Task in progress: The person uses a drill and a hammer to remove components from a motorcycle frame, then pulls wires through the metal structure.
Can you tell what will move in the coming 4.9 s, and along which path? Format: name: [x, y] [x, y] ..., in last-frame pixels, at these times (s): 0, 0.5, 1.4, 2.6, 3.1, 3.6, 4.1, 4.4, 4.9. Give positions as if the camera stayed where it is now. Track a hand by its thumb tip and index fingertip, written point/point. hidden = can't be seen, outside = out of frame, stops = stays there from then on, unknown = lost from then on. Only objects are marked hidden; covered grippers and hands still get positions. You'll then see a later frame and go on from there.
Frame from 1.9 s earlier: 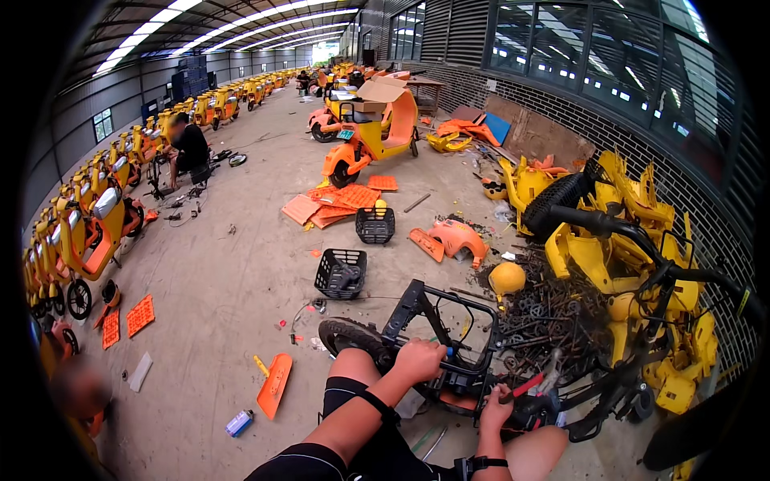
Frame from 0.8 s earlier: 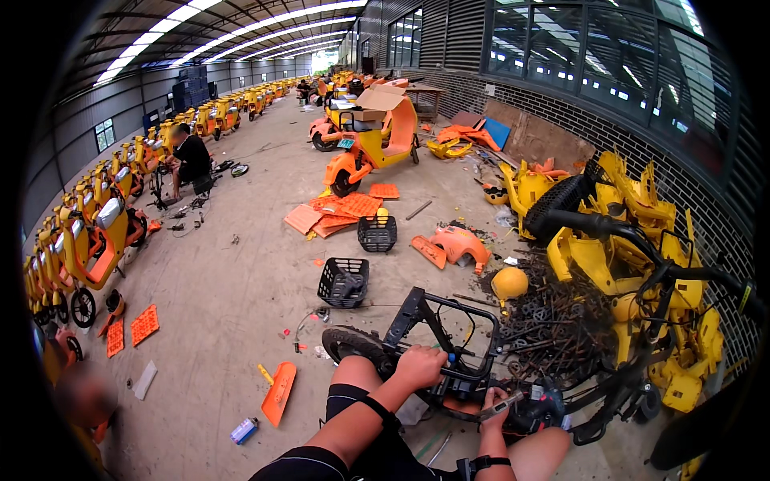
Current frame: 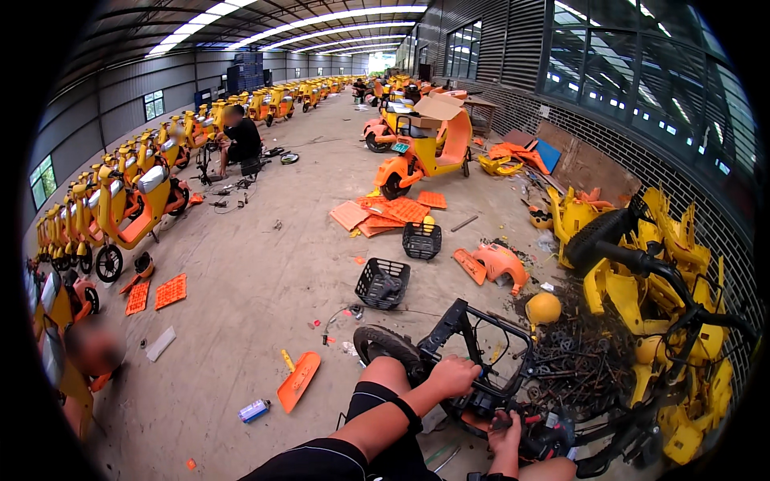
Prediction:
red-handled claw hammer: [503, 421] [536, 408] [531, 426] [569, 401] [526, 415] [527, 404] [562, 419] [546, 418] [531, 425]
right hand: [512, 411]/[504, 412] [515, 414]/[514, 416] [525, 419]/[521, 424] [539, 418]/[549, 412] [516, 421]/[514, 426] [518, 414]/[517, 413] [526, 422]/[525, 419] [518, 427]/[517, 427] [520, 424]/[516, 428]

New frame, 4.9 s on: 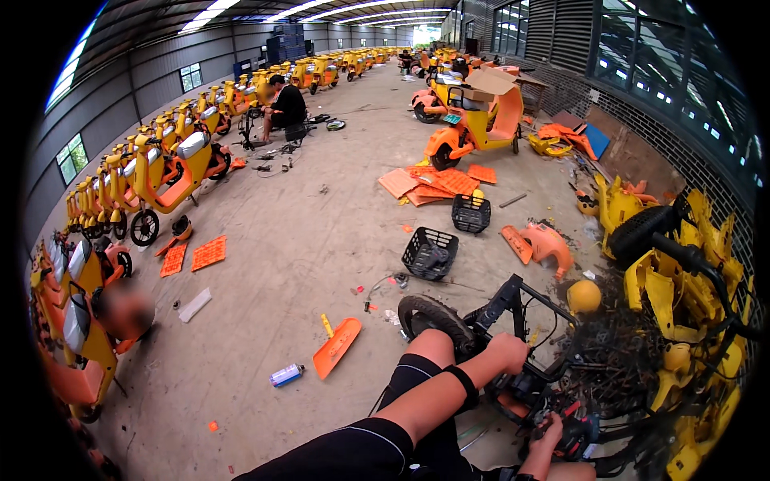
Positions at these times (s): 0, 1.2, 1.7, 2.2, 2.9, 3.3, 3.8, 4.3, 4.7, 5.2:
red-handled claw hammer: [563, 414] [549, 407] [547, 407] [565, 399] [566, 415] [569, 399] [565, 390] [586, 393] [556, 399] [551, 398]
right hand: [553, 412]/[549, 415] [561, 404]/[548, 400] [557, 406]/[551, 400] [545, 416]/[545, 404] [545, 427]/[544, 426] [553, 418]/[554, 416] [555, 417]/[564, 414] [573, 418]/[579, 418] [565, 411]/[570, 408] [555, 416]/[562, 409]

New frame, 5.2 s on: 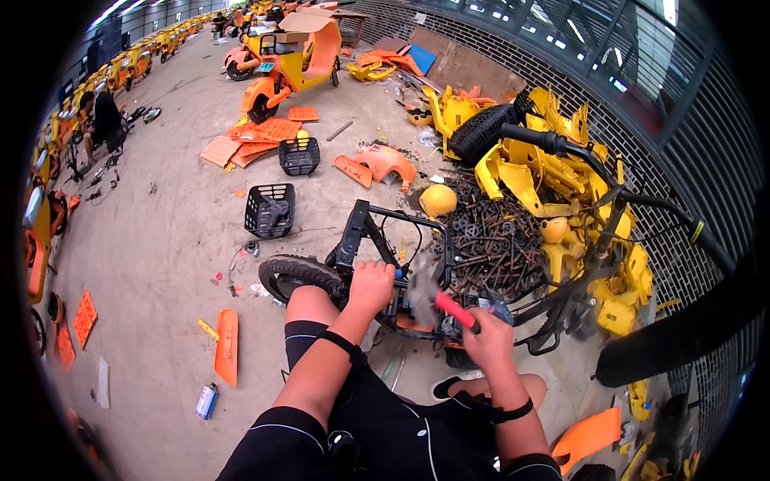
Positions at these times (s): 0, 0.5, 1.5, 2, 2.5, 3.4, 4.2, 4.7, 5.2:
red-handled claw hammer: [454, 309] [534, 314] [456, 315] [458, 318] [544, 294] [458, 347] [450, 343] [417, 343] [419, 341]
left hand: [385, 284]/[385, 277] [388, 284]/[389, 277] [387, 283]/[390, 276] [388, 284]/[389, 278] [397, 297]/[388, 289] [403, 296]/[400, 280] stops
right hand: [467, 324]/[470, 315] [522, 334]/[520, 336] [447, 328]/[450, 329] [451, 334]/[453, 335] [536, 327]/[531, 325] [439, 345]/[430, 346] [427, 349]/[422, 345] [412, 359]/[408, 358] [401, 356]/[401, 357]

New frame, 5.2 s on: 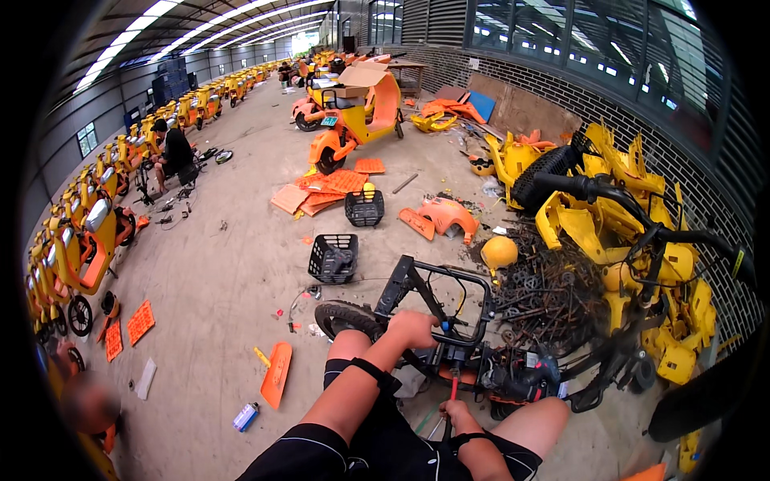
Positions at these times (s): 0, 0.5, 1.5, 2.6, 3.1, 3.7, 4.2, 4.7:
red-handled claw hammer: [454, 392] [443, 390] [437, 392] [436, 396] [436, 397] [442, 395] [448, 389] [462, 391]
right hand: [434, 405]/[434, 406] [429, 403]/[428, 405] [424, 402]/[423, 410] [419, 423]/[421, 430] [419, 420]/[422, 425] [431, 416]/[429, 417] [451, 411]/[452, 410] [460, 410]/[457, 412]

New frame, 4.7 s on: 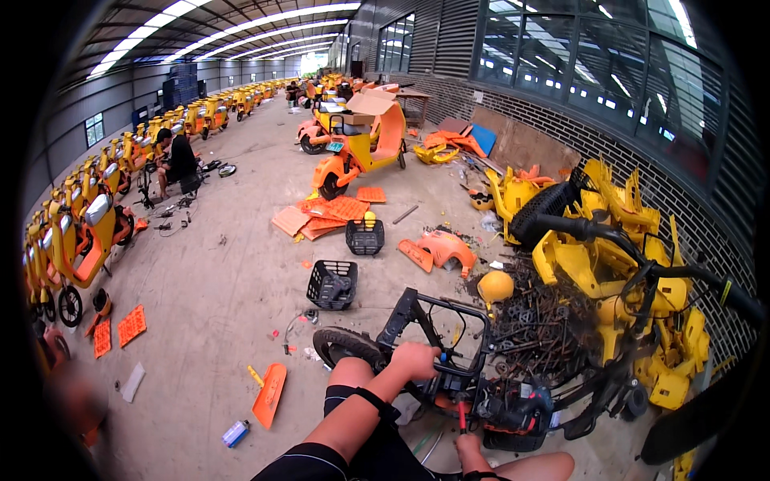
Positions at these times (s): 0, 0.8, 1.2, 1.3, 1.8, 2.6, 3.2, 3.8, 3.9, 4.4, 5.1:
red-handled claw hammer: [463, 420] [504, 402] [497, 408] [498, 404] [487, 409] [481, 420] [476, 419] [490, 413] [497, 416] [487, 417] [475, 417]
left hand: [433, 374]/[435, 358] [427, 375]/[433, 332] [417, 277]/[398, 221] [396, 279]/[385, 261] [442, 347]/[436, 343] [432, 342]/[431, 340] [429, 346]/[427, 342] [436, 350]/[438, 326] [440, 350]/[437, 313] [431, 349]/[431, 343] [432, 347]/[431, 344]
right hand: [460, 438]/[456, 440] [494, 409]/[494, 409] [485, 406]/[485, 403] [478, 407]/[480, 404] [472, 414]/[473, 410] [469, 430]/[468, 426] [463, 426]/[463, 426] [480, 414]/[478, 419] [486, 411]/[482, 417] [473, 415]/[469, 423] [464, 411]/[458, 425]

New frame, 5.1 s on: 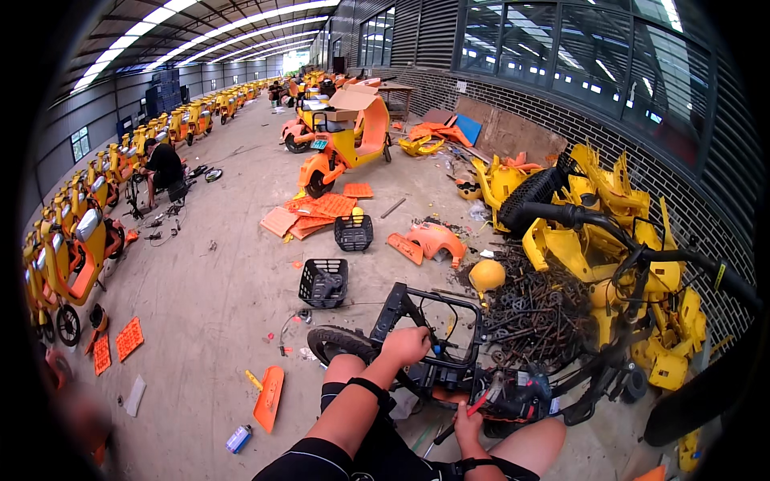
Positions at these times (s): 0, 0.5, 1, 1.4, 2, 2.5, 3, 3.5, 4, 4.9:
red-handled claw hammer: [474, 408] [472, 408] [468, 408] [467, 406] [464, 402] [470, 395] [484, 401] [486, 407] [529, 399] [544, 395]
left hand: [426, 340]/[425, 337] [427, 342]/[427, 338] [430, 344]/[426, 342] [429, 341]/[425, 341] [428, 343]/[428, 341] [428, 343]/[427, 340] [427, 342]/[426, 338] [432, 349]/[421, 351] [450, 371]/[439, 351] [422, 371]/[429, 363]
right hand: [463, 402]/[457, 416] [463, 400]/[459, 412] [460, 400]/[459, 410] [456, 397]/[457, 406] [456, 400]/[457, 401] [462, 395]/[463, 399] [474, 400]/[471, 407] [473, 410]/[471, 416] [519, 409]/[517, 413] [541, 406]/[547, 399]

